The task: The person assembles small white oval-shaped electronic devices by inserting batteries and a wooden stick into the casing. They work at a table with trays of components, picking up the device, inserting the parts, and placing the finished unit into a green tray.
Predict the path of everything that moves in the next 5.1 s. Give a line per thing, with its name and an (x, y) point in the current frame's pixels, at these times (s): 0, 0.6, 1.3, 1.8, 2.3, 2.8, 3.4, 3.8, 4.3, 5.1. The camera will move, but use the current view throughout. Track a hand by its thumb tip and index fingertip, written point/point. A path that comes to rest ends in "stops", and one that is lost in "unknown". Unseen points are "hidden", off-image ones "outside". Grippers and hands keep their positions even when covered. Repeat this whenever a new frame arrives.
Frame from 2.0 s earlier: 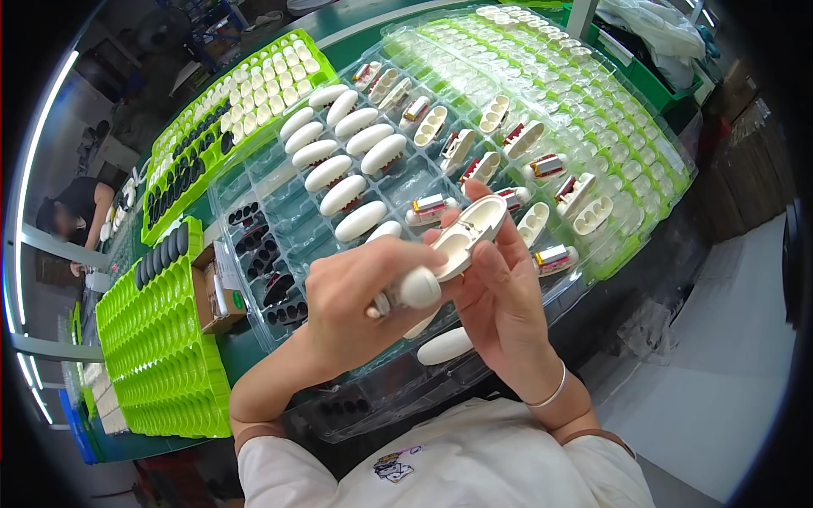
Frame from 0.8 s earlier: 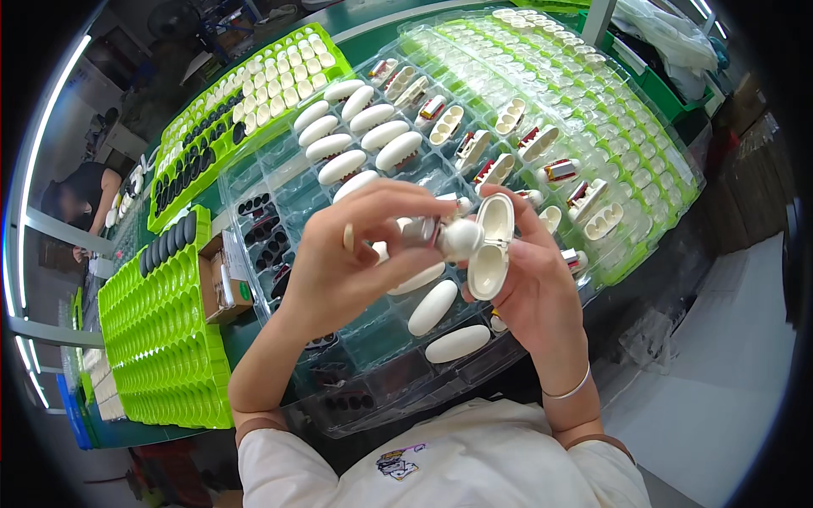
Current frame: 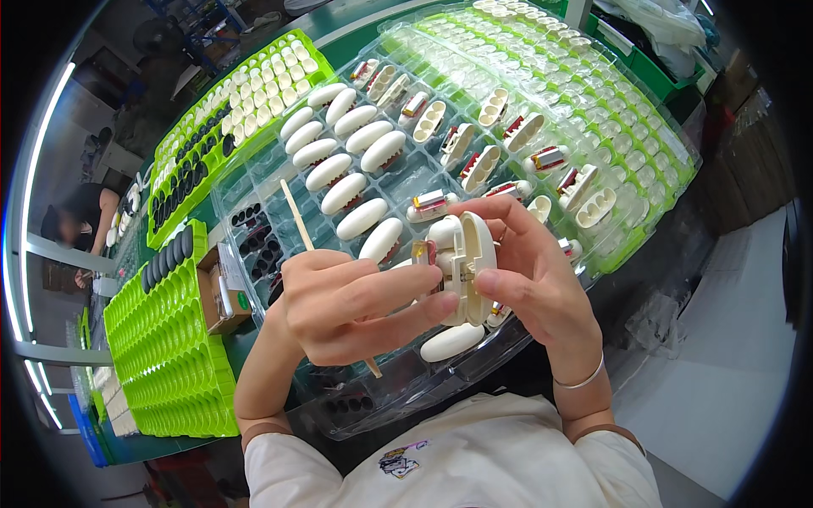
wooden stick: (329, 276) (329, 277) (326, 276) (339, 285) (349, 282) (349, 275) (159, 314) (185, 327) (188, 330) (178, 271)
white oval case lid: (478, 268) (477, 270) (473, 280) (475, 300) (474, 286) (482, 281) (515, 243) (503, 244) (499, 241) (486, 240)
white case insert with battery: (441, 264) (441, 265) (444, 274) (451, 293) (457, 291) (461, 280) (500, 246) (488, 247) (486, 243) (472, 241)
left hand: (422, 298)/(442, 292) (423, 298)/(442, 294) (415, 300)/(432, 310) (426, 320)/(442, 324) (434, 322)/(477, 318) (452, 306)/(463, 301) (206, 279)/(201, 276) (218, 298)/(214, 296) (224, 300)/(219, 300) (205, 261)/(199, 258)
right hand: (481, 279)/(459, 206) (472, 287)/(460, 207) (472, 294)/(449, 227) (477, 315)/(455, 258) (478, 270)/(442, 253) (492, 240)/(441, 233) (521, 209)/(486, 203) (511, 209)/(476, 205) (508, 206)/(472, 199) (494, 205)/(460, 205)

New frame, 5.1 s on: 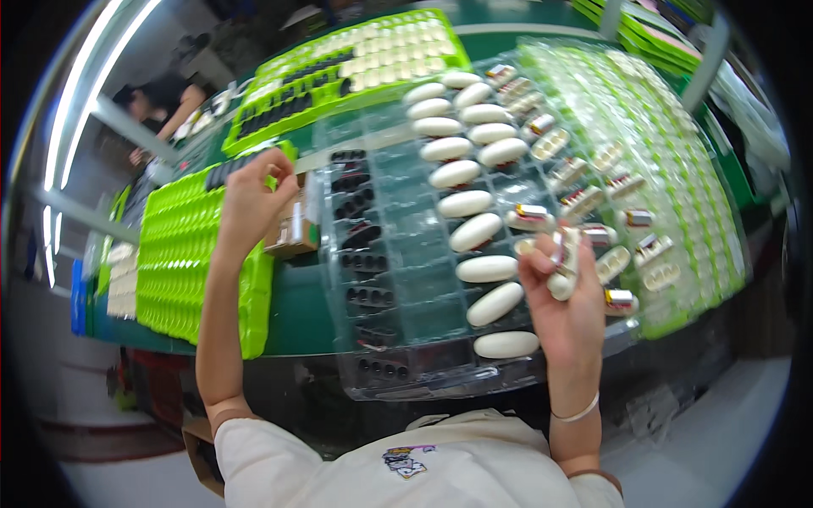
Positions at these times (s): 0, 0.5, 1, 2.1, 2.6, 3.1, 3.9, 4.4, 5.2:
wooden stick: (260, 182) (468, 282) (467, 285) (525, 276) (540, 313) (543, 315) (542, 307) (556, 301) (552, 289)
white oval case lid: (570, 264) (570, 274) (568, 272) (591, 266) (626, 289) (627, 287) (608, 286) (613, 285) (602, 277)
white case insert with battery: (559, 260) (558, 262) (558, 261) (582, 256) (621, 268) (622, 266) (603, 265) (609, 264) (598, 255)
left hand: (293, 184)/(287, 179) (527, 305)/(536, 298) (530, 297)/(531, 295) (554, 310)/(544, 265) (534, 315)/(543, 302) (530, 318)/(550, 297) (549, 319)/(549, 292) (555, 313)/(555, 299) (551, 302)/(543, 302)
right hand: (587, 237)/(560, 225) (594, 243)/(565, 232) (597, 246)/(568, 230) (620, 245)/(594, 216) (670, 278)/(656, 228) (670, 283)/(655, 229) (641, 284)/(637, 243) (651, 284)/(645, 242) (647, 264)/(622, 223)

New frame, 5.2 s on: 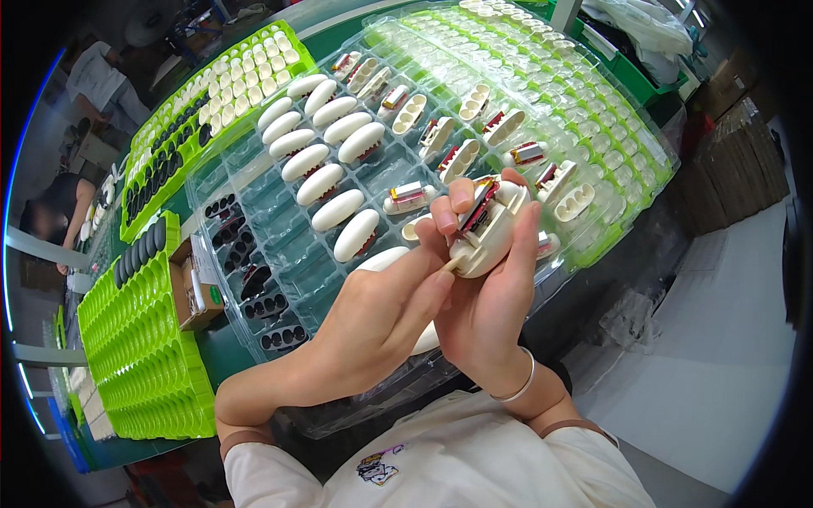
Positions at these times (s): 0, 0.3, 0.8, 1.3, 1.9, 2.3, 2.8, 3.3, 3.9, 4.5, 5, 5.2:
wooden stick: (446, 269) (450, 274) (451, 272) (449, 271) (384, 222) (355, 208) (366, 269) (322, 173) (293, 173) (305, 201) (152, 279) (171, 262)
white oval case lid: (495, 239) (497, 239) (505, 244) (500, 245) (465, 266) (452, 238) (455, 243) (437, 179) (379, 161) stops
white case insert with battery: (483, 217) (483, 217) (493, 218) (488, 219) (452, 241) (431, 222) (433, 226) (408, 186) (381, 174) (381, 174) hidden hidden
white oval case lid: hidden hidden hidden hidden hidden hidden hidden hidden hidden hidden (500, 7) (497, 24)
left hand: (448, 285)/(443, 285) (444, 295)/(439, 285) (443, 294)/(445, 275) (437, 289)/(435, 276) (433, 254)/(430, 234) (420, 241)/(403, 214) (427, 269)/(406, 210) (372, 200)/(354, 147) (331, 189)/(328, 171) (333, 201)/(333, 191) (166, 274)/(164, 279) (186, 265)/(183, 265)
right hand: (548, 205)/(502, 171) (550, 207)/(505, 172) (566, 225)/(528, 177) (566, 224)/(516, 178) (518, 256)/(484, 189) (431, 265)/(449, 190) (435, 267)/(448, 198) (427, 210)/(424, 153) (406, 114)/(383, 100) (508, 21)/(503, 13) (500, 9)/(510, 11) (494, 19)/(501, 22)

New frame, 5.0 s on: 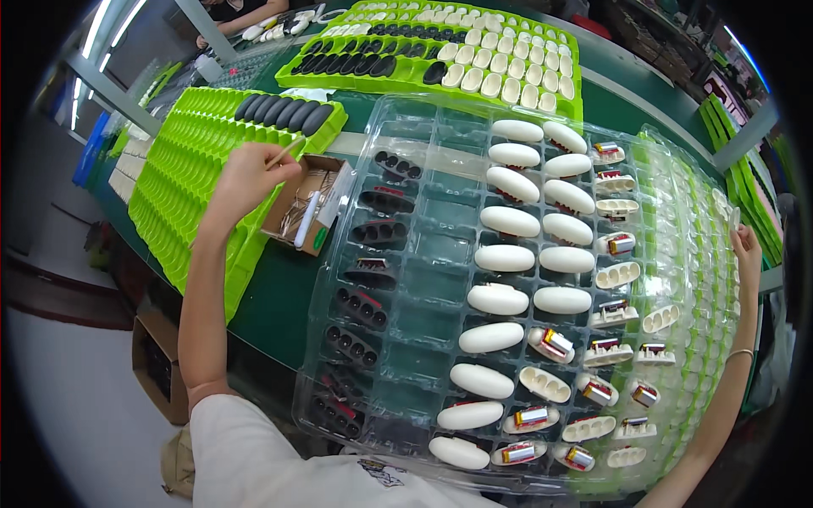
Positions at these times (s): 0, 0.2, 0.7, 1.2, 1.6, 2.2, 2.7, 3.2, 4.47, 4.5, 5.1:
wooden stick: (277, 157) (309, 159) (296, 145) (484, 234) (519, 296) (487, 440) (463, 403) (468, 386) (495, 397) (494, 400) (485, 393)
white oval case lid: (736, 230) (729, 267) (633, 388) (612, 398) (618, 428) (571, 429) (577, 468) (564, 471) (571, 460) (571, 461) (564, 458)
white case insert with battery: (551, 344) (551, 344) (551, 344) (551, 344) (563, 343) (519, 477) (542, 450) (543, 441) (557, 445) stops
left hand: (295, 168)/(288, 167) (322, 177)/(318, 172) (352, 147)/(347, 137) (500, 273)/(497, 260) (557, 348)/(558, 322) (493, 480)/(521, 460) (507, 419)/(537, 463) (506, 418)/(535, 454) (510, 449)/(579, 412) (511, 449)/(581, 414) (501, 452)/(574, 413)
right hand: (735, 232)/(737, 240) (732, 262)/(732, 268) (629, 409)/(644, 391) (620, 418)/(632, 375) (641, 439)/(646, 391) (574, 447)/(609, 381) (568, 482)/(624, 412) (555, 483)/(601, 413) (555, 477)/(615, 413) (555, 476)/(615, 414) (546, 473)/(603, 408)

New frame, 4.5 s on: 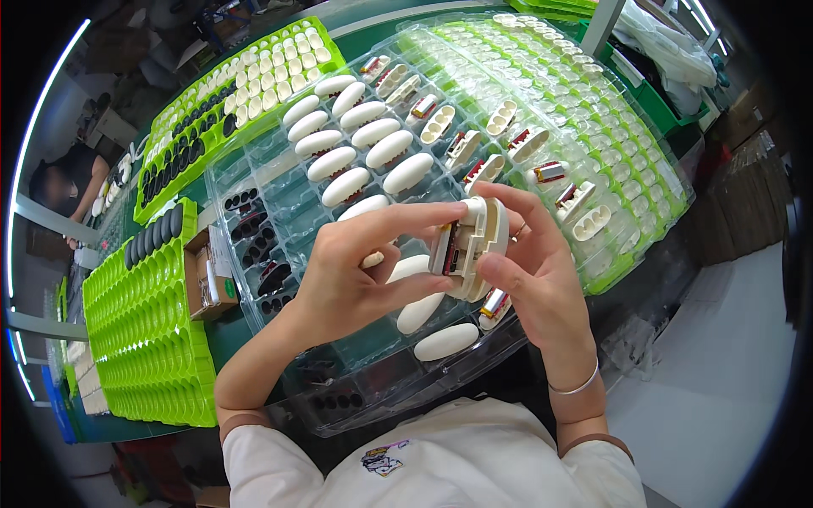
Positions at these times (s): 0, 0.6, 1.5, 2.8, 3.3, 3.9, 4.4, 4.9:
wooden stick: (371, 260) (361, 262) (423, 235) (169, 293) (397, 275) (406, 276) (416, 286) (401, 222)
white oval case lid: (492, 248) (486, 253) (491, 238) (484, 223) (508, 217) (511, 224) (517, 227) (516, 237)
white case insert with battery: (459, 246) (457, 253) (468, 247) (471, 211) (494, 201) (494, 206) (498, 211) (495, 225)
left hand: (440, 290)/(448, 209) (439, 301)/(447, 216) (453, 272)/(468, 208) (190, 268)/(185, 268) (427, 260)/(439, 240) (458, 252)/(473, 235) (470, 271)/(471, 245) (495, 287)/(449, 200)
right hand: (480, 265)/(482, 184) (473, 272)/(468, 192) (499, 232)/(463, 187) (490, 199)/(475, 169) (519, 192)/(513, 157) (514, 206)/(518, 170) (516, 214)/(521, 176) (529, 215)/(508, 172)

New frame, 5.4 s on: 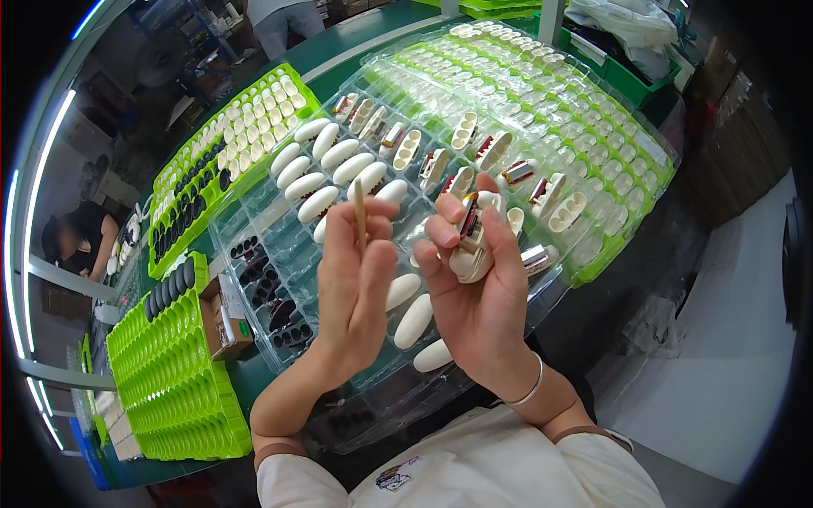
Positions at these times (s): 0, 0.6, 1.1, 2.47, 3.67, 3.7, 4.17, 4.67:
wooden stick: (360, 218) (468, 297) (464, 300) (381, 240) (229, 203) (234, 201) (288, 279) (376, 286)
white oval case lid: (481, 241) (528, 250) (523, 253) (491, 246) (416, 193) (412, 206) (406, 226) (406, 226)
white case insert with battery: (469, 229) (515, 231) (508, 236) (471, 221) (412, 209) (413, 220) (410, 236) hidden
left hand: (423, 260)/(400, 227) (459, 311)/(459, 295) (445, 314)/(452, 286) (437, 262)/(426, 239) (285, 194)/(289, 169) (286, 193)/(291, 171) (324, 275)/(320, 272) (433, 275)/(423, 258)
right hand: (502, 209)/(479, 181) (584, 227)/(546, 176) (564, 226)/(544, 191) (536, 227)/(503, 156) (436, 206)/(415, 181) (429, 212)/(414, 191) (440, 187)/(417, 173) (500, 54)/(495, 46)

